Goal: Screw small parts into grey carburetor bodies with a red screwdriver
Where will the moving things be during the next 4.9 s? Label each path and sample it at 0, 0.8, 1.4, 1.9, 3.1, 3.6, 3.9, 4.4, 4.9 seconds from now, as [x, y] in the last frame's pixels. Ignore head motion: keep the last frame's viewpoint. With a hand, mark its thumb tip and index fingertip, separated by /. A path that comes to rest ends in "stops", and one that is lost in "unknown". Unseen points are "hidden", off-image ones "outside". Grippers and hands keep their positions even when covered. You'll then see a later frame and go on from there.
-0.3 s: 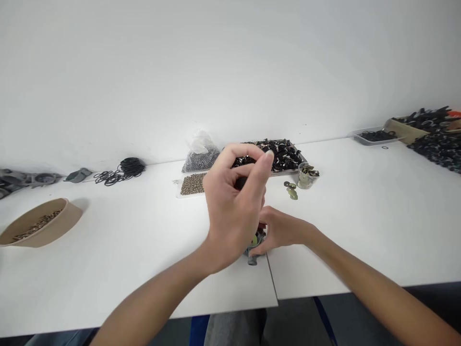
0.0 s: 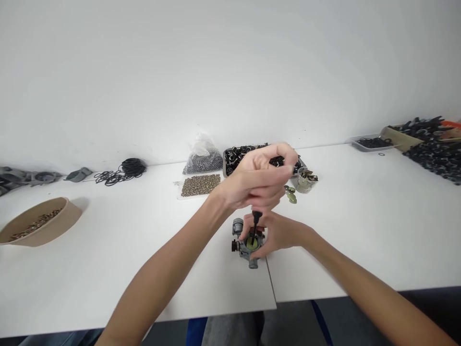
red and black screwdriver: [260, 197] [252, 198] [240, 199] [243, 201] [248, 204] [248, 200] [263, 191] [285, 193] [250, 200]
left hand: [295, 175]/[278, 175] [292, 189]/[275, 173] [285, 214]/[275, 202] [290, 214]/[282, 205] [286, 224]/[283, 221] [293, 208]/[281, 188] [312, 194]/[297, 171] [333, 205]/[311, 187] [278, 224]/[279, 200]

